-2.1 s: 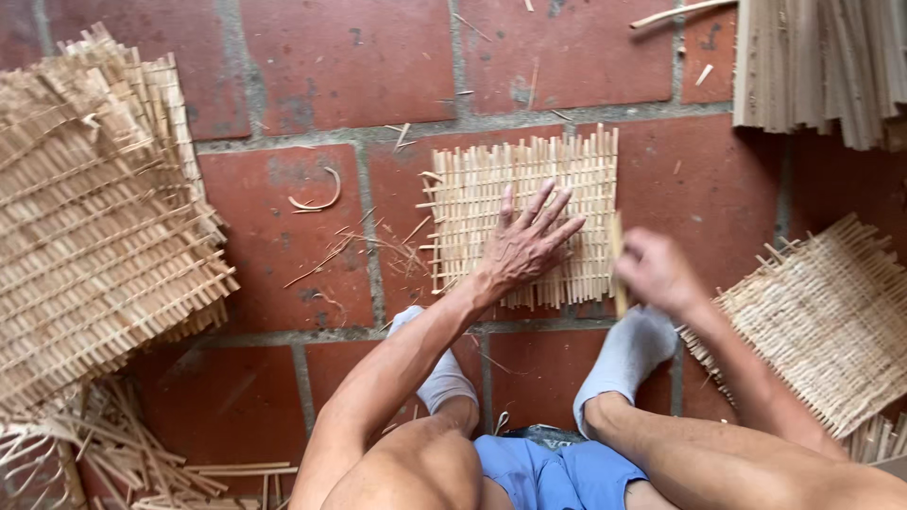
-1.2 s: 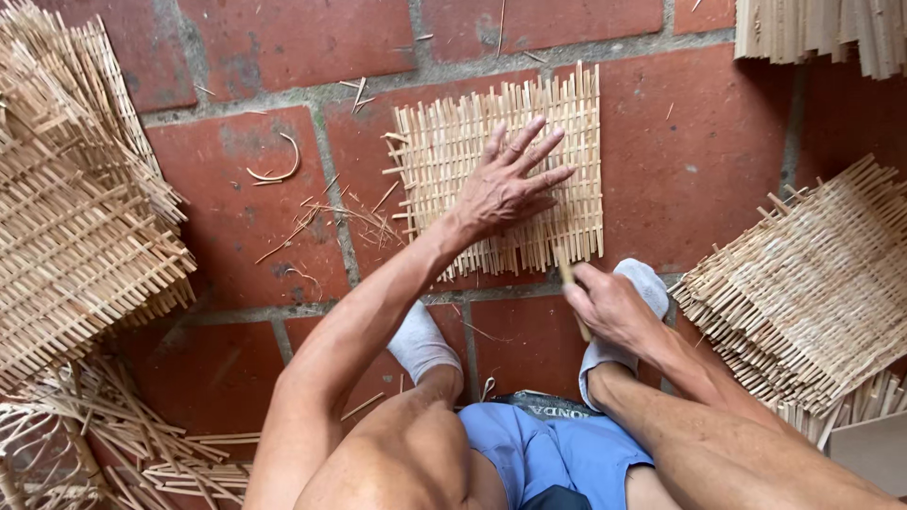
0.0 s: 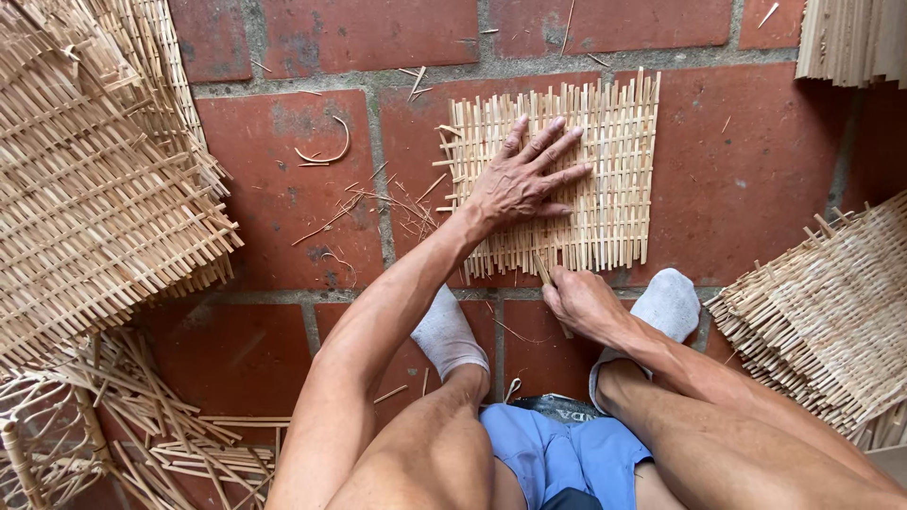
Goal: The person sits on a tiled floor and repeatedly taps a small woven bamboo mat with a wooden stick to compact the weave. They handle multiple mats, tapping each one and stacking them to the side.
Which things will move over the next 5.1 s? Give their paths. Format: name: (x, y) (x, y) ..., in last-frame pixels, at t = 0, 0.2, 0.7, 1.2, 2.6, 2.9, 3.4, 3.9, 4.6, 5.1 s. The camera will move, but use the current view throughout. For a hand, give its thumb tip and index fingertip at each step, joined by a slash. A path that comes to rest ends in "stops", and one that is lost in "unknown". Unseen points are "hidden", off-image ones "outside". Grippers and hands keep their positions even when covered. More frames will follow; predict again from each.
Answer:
short flat wooden stick: (554, 297) (548, 296) (557, 326) (523, 301) (525, 311) (566, 298) (553, 295) (630, 297) (655, 278) (663, 164)
left hand: (572, 218)/(593, 165) (571, 216)/(592, 162) (573, 216)/(595, 159) (575, 217)/(595, 162) (536, 211)/(555, 156) (567, 208)/(580, 162) (564, 210)/(582, 171) (582, 210)/(603, 172) (595, 218)/(617, 175) (497, 203)/(475, 158)
right hand: (544, 284)/(559, 292) (539, 280)/(553, 284) (542, 315)/(555, 316) (517, 285)/(530, 285) (524, 297)/(528, 299) (565, 292)/(578, 294) (549, 286)/(563, 288) (623, 280)/(627, 278) (643, 257)/(648, 264) (638, 171)/(643, 169)

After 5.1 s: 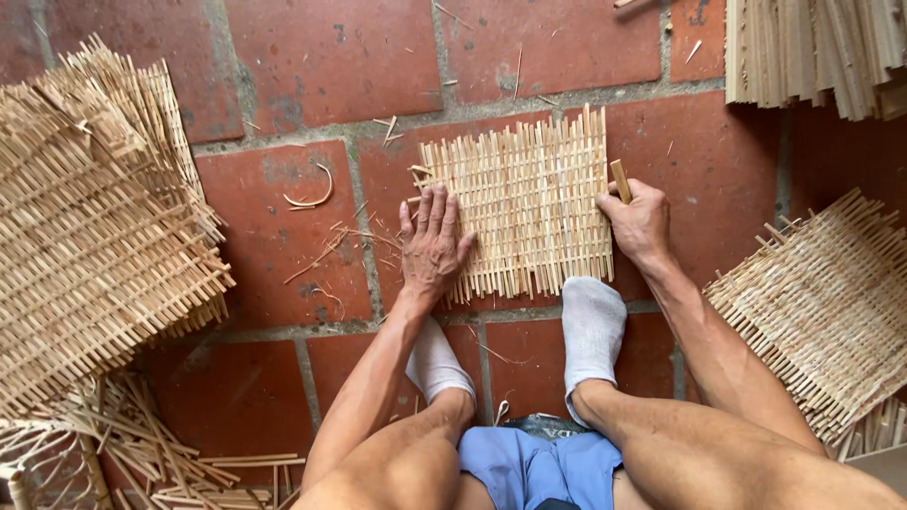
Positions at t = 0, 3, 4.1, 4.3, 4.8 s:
short flat wooden stick: (624, 188) (665, 243) (683, 230) (617, 218) (647, 186)
small woven bamboo mat: (516, 207) hidden (808, 296) stops
small woven bamboo mat: hidden (36, 226) (504, 227) (494, 225) (517, 203)
left hand: (474, 234)/(450, 194) outside (499, 199)/(504, 199) (405, 242)/(381, 216) (487, 248)/(476, 215)
right hand: (601, 196)/(607, 194) (642, 237)/(644, 241) (665, 227)/(659, 224) (590, 226)/(591, 216) (645, 164)/(638, 187)

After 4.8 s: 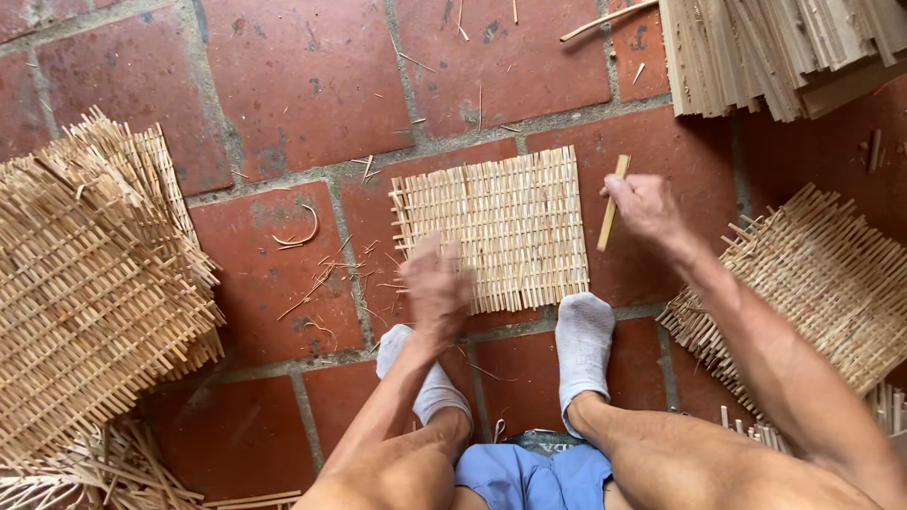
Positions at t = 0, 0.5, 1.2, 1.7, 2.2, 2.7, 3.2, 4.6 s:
short flat wooden stick: (612, 203) (551, 129) (507, 109) (481, 129) (440, 128) (438, 138) (418, 133) (585, 317)
left hand: (470, 271)/(456, 241) (563, 283)/(564, 240) (551, 276)/(547, 230) (536, 278)/(528, 228) (517, 268)/(506, 222) (515, 266)/(505, 221) (502, 265)/(488, 219) (557, 243)/(564, 200)
right hand: (607, 183)/(606, 204) (546, 106)/(555, 116) (505, 93)/(516, 108) (474, 110)/(487, 122) (436, 110)/(442, 122) (432, 119)/(444, 133) (411, 119)/(421, 132) (591, 336)/(591, 303)

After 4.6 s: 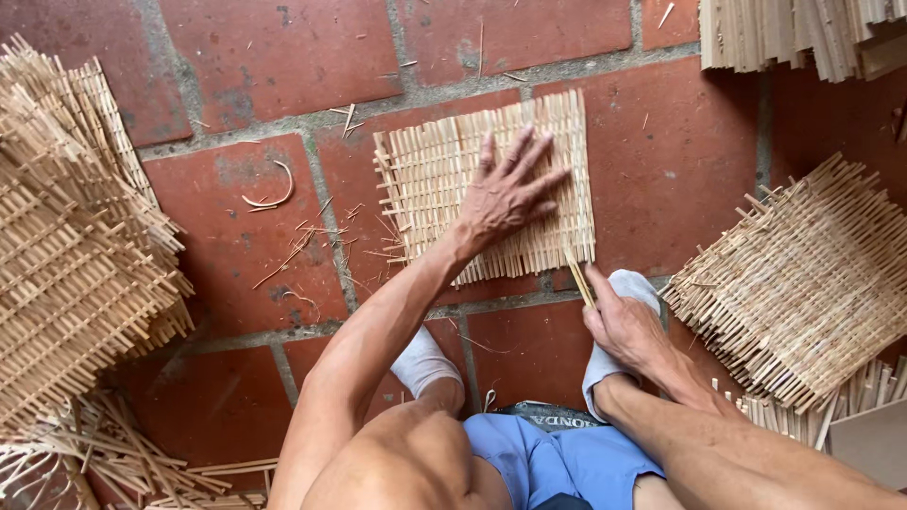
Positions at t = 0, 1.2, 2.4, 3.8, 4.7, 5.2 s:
short flat wooden stick: (584, 289) (528, 280) (500, 296) (470, 292) (457, 299) (521, 276)
small woven bamboo mat: (488, 187) (488, 187) (488, 187) (488, 187) (488, 187) (453, 172)
left hand: (559, 210)/(569, 162) (516, 210)/(522, 155) (491, 211)/(492, 154) (473, 192)/(461, 135) (471, 195)/(460, 138) (479, 194)/(469, 142)
right hand: (590, 309)/(591, 274) (529, 296)/(542, 299) (503, 317)/(505, 308) (466, 306)/(471, 307) (451, 311)/(460, 316) (514, 291)/(515, 296)

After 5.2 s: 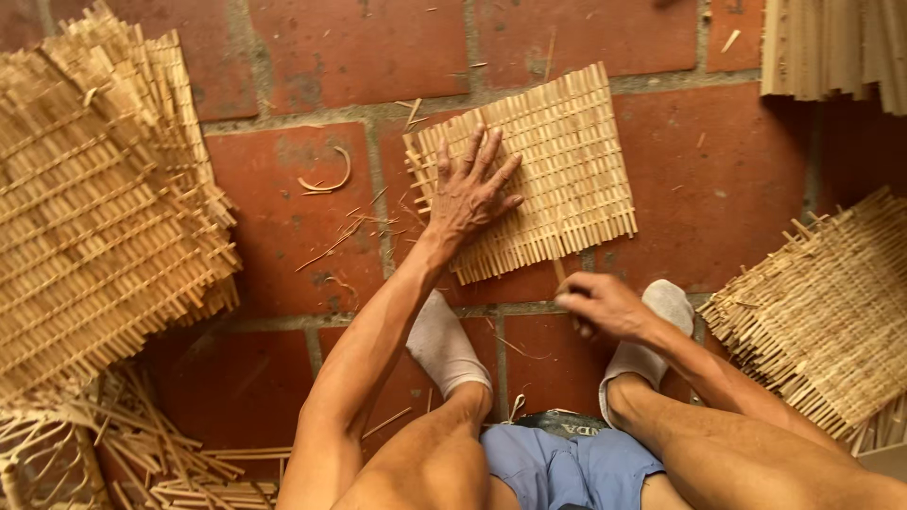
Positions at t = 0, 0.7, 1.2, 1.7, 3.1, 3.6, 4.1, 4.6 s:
short flat wooden stick: (564, 286) (617, 273) (640, 241) (620, 138) hidden (615, 204) (671, 227) (699, 158)
small woven bamboo mat: (522, 174) (519, 172) (523, 173) (520, 176) hidden hidden (855, 305) (855, 305)
small woven bamboo mat: (94, 234) (94, 234) (94, 234) (94, 234) (74, 198) (31, 216) (285, 150) (534, 170)
left hand: (528, 202)/(524, 150) (581, 202)/(592, 157) (585, 197)/(590, 147) (427, 231)/(410, 203) outside outside (171, 241)/(147, 196) (469, 196)/(430, 161)
right hand: (557, 300)/(556, 305) (612, 282)/(620, 291) (642, 264)/(641, 269) (600, 152)/(599, 153) (626, 166)/(625, 164) (615, 211)/(603, 212) (677, 231)/(668, 220) (686, 142)/(686, 151)

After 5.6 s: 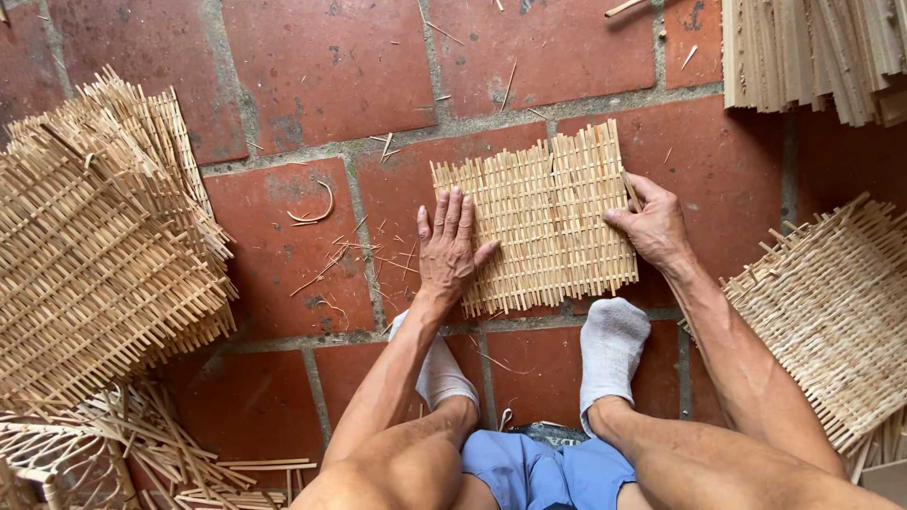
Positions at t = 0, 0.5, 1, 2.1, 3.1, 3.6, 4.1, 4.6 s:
short flat wooden stick: (632, 195) (659, 159) (576, 98) (535, 104) (484, 103) (472, 122) (540, 97) (643, 283)
left hand: (497, 242)/(465, 197) (584, 277)/(576, 211) (603, 283)/(615, 227) (586, 277)/(591, 218) (557, 269)/(557, 211) (558, 269)/(558, 210) (559, 269)/(558, 210) (589, 253)/(607, 208)
right hand: (604, 213)/(612, 173) (650, 133)/(643, 149) (565, 83)/(588, 95) (532, 85)/(546, 102) (475, 92)/(483, 100) (468, 109)/(475, 112) (531, 76)/(539, 98) (633, 290)/(640, 287)

